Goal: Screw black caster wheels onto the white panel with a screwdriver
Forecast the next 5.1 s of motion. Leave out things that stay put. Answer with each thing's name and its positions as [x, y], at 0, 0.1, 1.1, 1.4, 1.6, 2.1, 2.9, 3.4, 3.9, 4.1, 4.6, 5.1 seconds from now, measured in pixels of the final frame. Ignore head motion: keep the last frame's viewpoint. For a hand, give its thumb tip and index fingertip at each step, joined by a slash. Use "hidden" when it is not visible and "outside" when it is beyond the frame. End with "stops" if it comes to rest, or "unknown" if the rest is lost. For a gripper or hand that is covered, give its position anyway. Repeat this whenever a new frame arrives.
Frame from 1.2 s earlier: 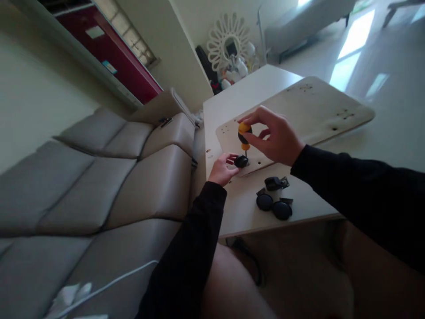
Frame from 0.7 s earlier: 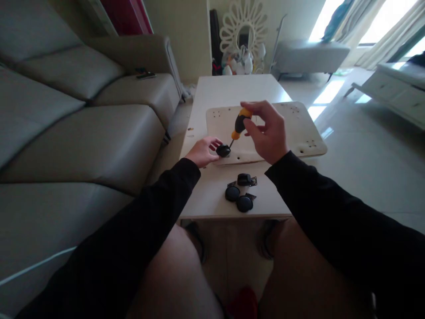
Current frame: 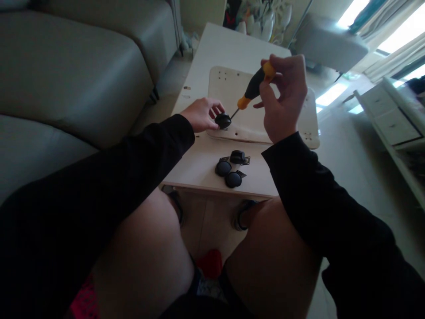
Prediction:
orange and black screwdriver: [252, 90] [250, 91] [250, 92] [251, 92] [251, 90] [252, 92] [245, 89] [243, 90] [243, 90] [245, 91] [250, 102] [286, 51]
left hand: [219, 129]/[224, 117] [219, 130]/[224, 117] [217, 130]/[224, 112] [220, 129]/[227, 102] [218, 131]/[229, 96] [220, 134]/[225, 92] [218, 136]/[206, 75] [213, 140]/[204, 80] [204, 139]/[186, 83] [196, 141]/[183, 91] [192, 145]/[192, 102] [206, 146]/[215, 137]
right hand: [258, 81]/[265, 63] [258, 83]/[266, 63] [255, 87]/[270, 67] [255, 87]/[273, 70] [252, 84]/[261, 64] [253, 85]/[261, 64] [244, 94]/[254, 62] [242, 93]/[250, 68] [242, 86]/[244, 69] [240, 90]/[247, 72] [253, 101]/[258, 86] [295, 38]/[322, 2]

